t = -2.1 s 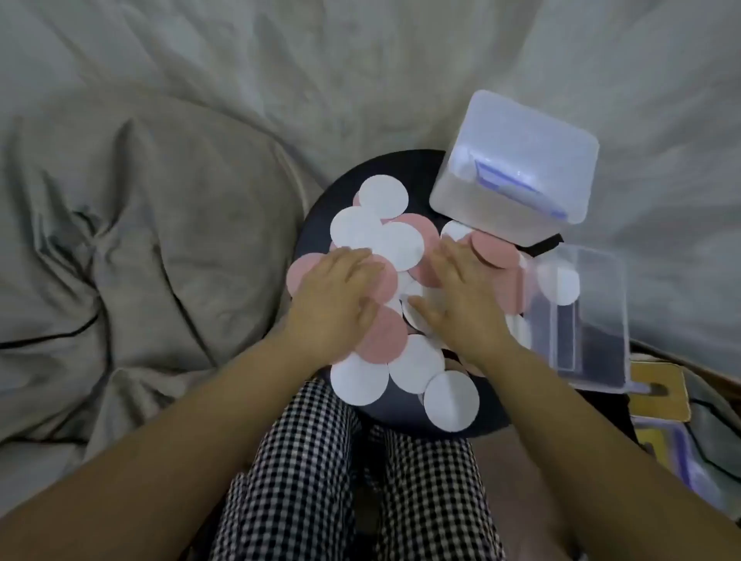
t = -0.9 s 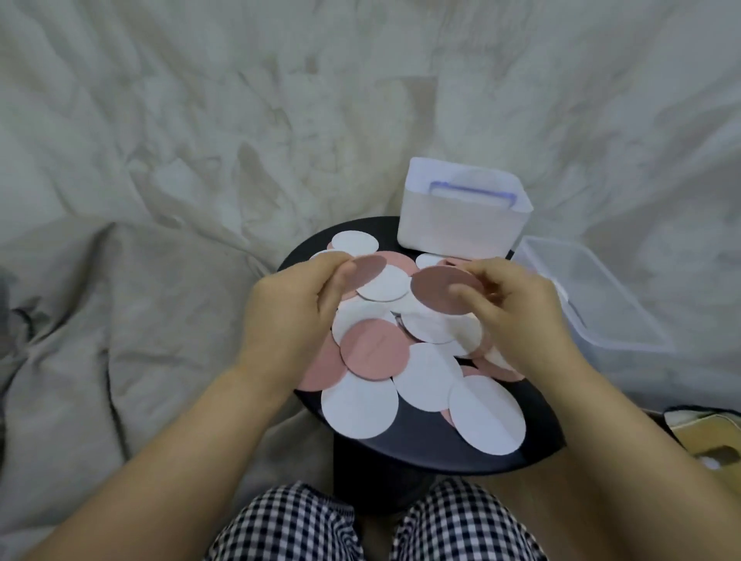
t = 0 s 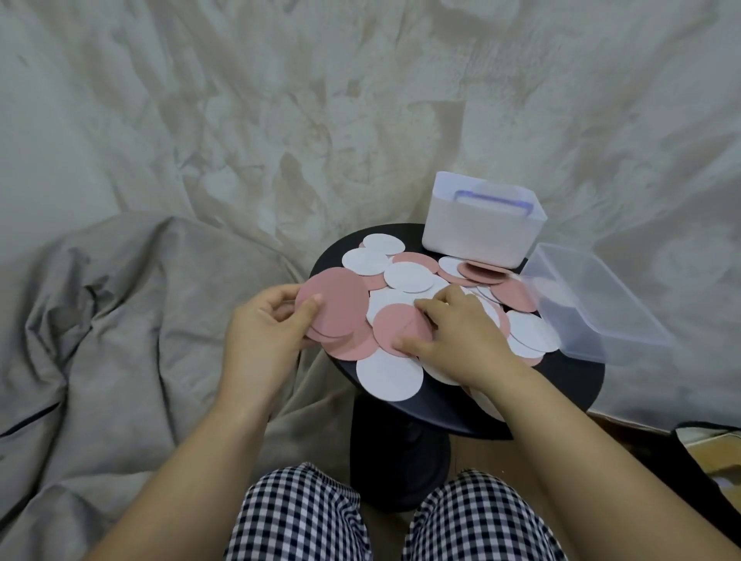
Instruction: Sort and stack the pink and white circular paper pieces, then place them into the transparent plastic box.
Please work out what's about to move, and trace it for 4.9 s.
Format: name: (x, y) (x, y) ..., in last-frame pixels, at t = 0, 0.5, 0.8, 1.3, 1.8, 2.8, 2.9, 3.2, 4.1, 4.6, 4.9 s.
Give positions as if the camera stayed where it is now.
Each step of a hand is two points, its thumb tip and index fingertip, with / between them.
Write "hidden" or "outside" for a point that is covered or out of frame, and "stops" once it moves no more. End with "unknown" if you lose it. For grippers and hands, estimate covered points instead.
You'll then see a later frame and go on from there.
stack of pink paper circles: (333, 303) (365, 308) (425, 343) (421, 345) (443, 365) (478, 372) (475, 370) (476, 370) (467, 373) (477, 376) (595, 352)
pink paper circle: (401, 330) (419, 318) hidden hidden hidden hidden hidden hidden hidden hidden hidden
left hand: (317, 293)/(319, 289) (356, 303)/(359, 297) (419, 340)/(420, 322) (416, 340)/(420, 324) (437, 361)/(444, 347) (452, 364)/(465, 336) (453, 363)/(458, 336) (451, 363)/(456, 337) (448, 368)/(453, 351) (457, 369)/(472, 361) (560, 286)/(551, 304)
right hand: (394, 336)/(412, 298) (434, 308)/(439, 302) (452, 337)/(460, 320) (508, 434)/(493, 364) (506, 416)/(494, 354) (506, 377)/(512, 353) (502, 380)/(503, 347) (514, 378)/(512, 342) (507, 379)/(510, 359) (518, 379)/(522, 362) (655, 358)/(668, 339)

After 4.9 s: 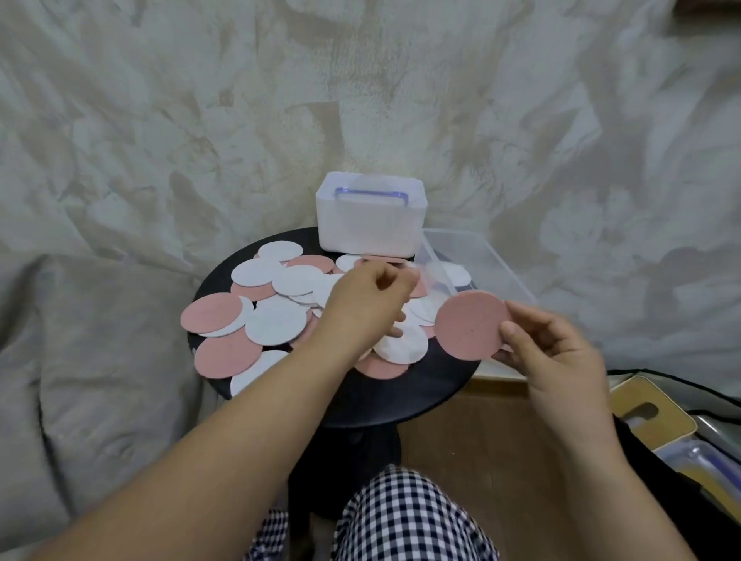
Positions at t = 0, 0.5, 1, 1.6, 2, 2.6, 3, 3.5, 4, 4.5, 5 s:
transparent plastic box: (472, 272) (468, 282) (422, 309) (392, 326) (398, 323) (446, 281) (528, 285) (516, 282) (519, 281) (513, 287) (511, 292)
stack of pink paper circles: (472, 325) (510, 325) (399, 317) (377, 351) (379, 352) (502, 321) stops
left hand: (413, 268)/(411, 286) (440, 283)/(431, 296) (367, 318)/(358, 331) (338, 333)/(327, 350) (343, 327)/(334, 344) (396, 295)/(393, 313) (446, 304)/(446, 291) (440, 298)/(448, 284) (425, 307)/(432, 310) (418, 310)/(427, 291) (428, 324)/(448, 280)
right hand: (503, 322)/(505, 303) (561, 318)/(564, 297) (408, 290)/(390, 281) (360, 324)/(348, 320) (370, 321)/(349, 316) (480, 335)/(491, 269) (571, 331)/(585, 283) (571, 324)/(557, 279) (572, 319)/(556, 278) (568, 324)/(551, 283) (567, 332)/(549, 289)

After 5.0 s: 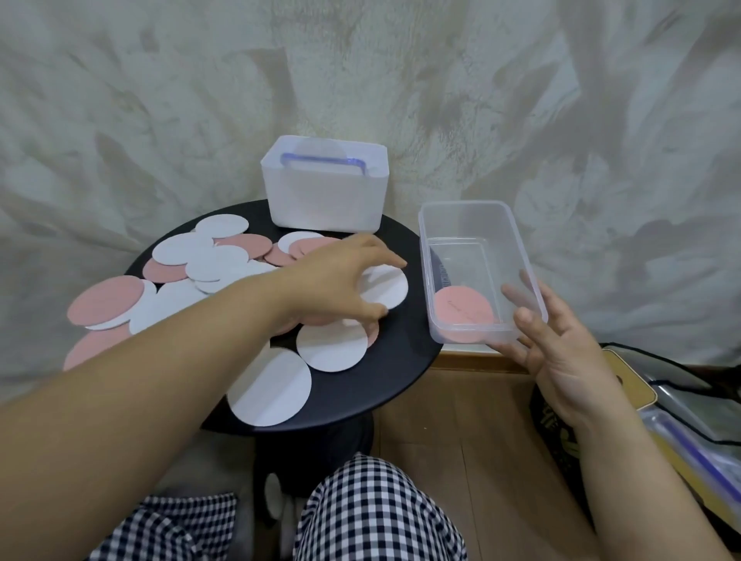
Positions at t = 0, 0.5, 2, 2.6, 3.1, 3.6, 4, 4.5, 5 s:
transparent plastic box: (477, 272) (429, 273) (423, 271) stops
stack of white paper circles: hidden hidden (272, 401) (250, 402) (349, 460) (357, 484) (339, 479) (335, 487) (329, 465)
white paper circle: (332, 344) (332, 344) (333, 346) (343, 385) hidden hidden hidden hidden hidden
white paper circle: hidden hidden hidden hidden (350, 505) (350, 505) (350, 505) (350, 508) (364, 465)
left hand: (386, 309)/(409, 259) (402, 334)/(392, 241) (261, 441)/(272, 415) (230, 392)/(237, 370) (318, 453)/(333, 440) (346, 474)/(352, 468) (332, 473)/(329, 467) (328, 481)/(330, 477) (322, 459)/(320, 453)
right hand: (529, 322)/(515, 270) (463, 308)/(470, 273) (327, 420)/(331, 356) (353, 394)/(342, 377) (376, 443)/(370, 422) (391, 488)/(384, 473) (369, 493)/(367, 488) (358, 502)/(364, 476) (369, 462)/(375, 455)

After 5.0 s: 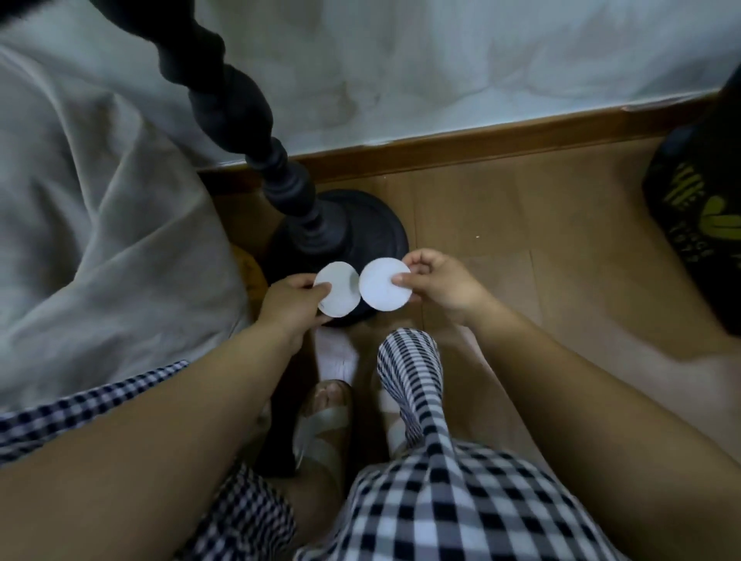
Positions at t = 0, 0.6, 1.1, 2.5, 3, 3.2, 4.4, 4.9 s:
stack of white paper circles: (338, 289) (357, 240) outside outside outside outside outside outside
left hand: (326, 283)/(326, 277) (276, 252)/(304, 228) unknown
right hand: (392, 280)/(398, 270) (345, 258)/(316, 231) unknown

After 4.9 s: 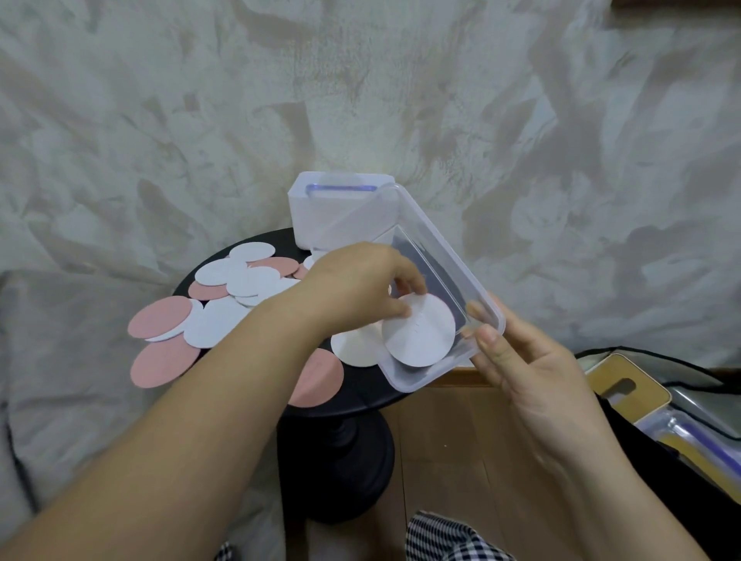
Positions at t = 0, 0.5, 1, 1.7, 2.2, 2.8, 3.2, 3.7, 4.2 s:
transparent plastic box: (431, 283) (434, 288) (442, 276) (449, 281) (439, 281) stops
stack of white paper circles: (418, 330) (422, 331) (432, 312) stops
stack of white and pink paper circles: (264, 354) (264, 354) (264, 354) (264, 354) (264, 354) (295, 372) (292, 388) (258, 362) (280, 350)
pink paper circle: (317, 377) (317, 377) (317, 377) (317, 377) (317, 377) (317, 377) (308, 409) (280, 387) hidden
white paper circle: (357, 345) (357, 345) (357, 345) (357, 345) (357, 345) (357, 345) (357, 345) (357, 345) (370, 350)
left hand: (410, 305)/(428, 290) (421, 299)/(432, 287) (374, 273)/(377, 247) (446, 308)/(418, 253) (394, 312)/(388, 276) (299, 403)/(302, 373) (289, 417)/(299, 384) (230, 348)/(247, 347) (264, 338)/(267, 335)
right hand: (485, 337)/(470, 296) (485, 343)/(469, 300) (512, 317)/(499, 295) (466, 317)/(483, 294) (471, 341)/(490, 301) (346, 409)/(352, 362) (326, 432)/(326, 379) (334, 370)/(327, 367) (349, 416)/(368, 343)

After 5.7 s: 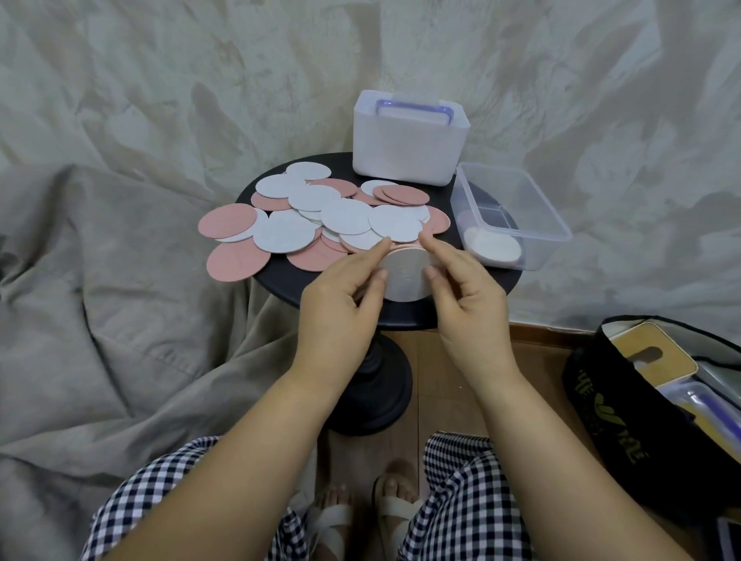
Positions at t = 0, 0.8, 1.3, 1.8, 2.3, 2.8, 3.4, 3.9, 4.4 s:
transparent plastic box: (506, 217) (506, 217) (506, 217) (506, 217) (506, 205) (519, 216) (518, 218) (524, 226) (519, 225)
stack of white and pink paper circles: (406, 274) (404, 270) (402, 273) (409, 267) (551, 248) (608, 219) (503, 260) (497, 267) (508, 263)
left hand: (380, 269)/(385, 234) (371, 264)/(371, 240) (372, 266)/(375, 242) (374, 265)/(378, 228) (495, 200)/(480, 212) (479, 239)/(477, 242) (478, 257)/(474, 266) (480, 264)/(477, 268) (479, 251)/(481, 262)
right hand: (430, 268)/(424, 227) (425, 270)/(425, 239) (429, 268)/(428, 235) (437, 262)/(439, 232) (578, 249)/(591, 222) (634, 213)/(646, 181) (507, 228)/(493, 214) (501, 239)/(478, 229) (509, 228)/(486, 213)

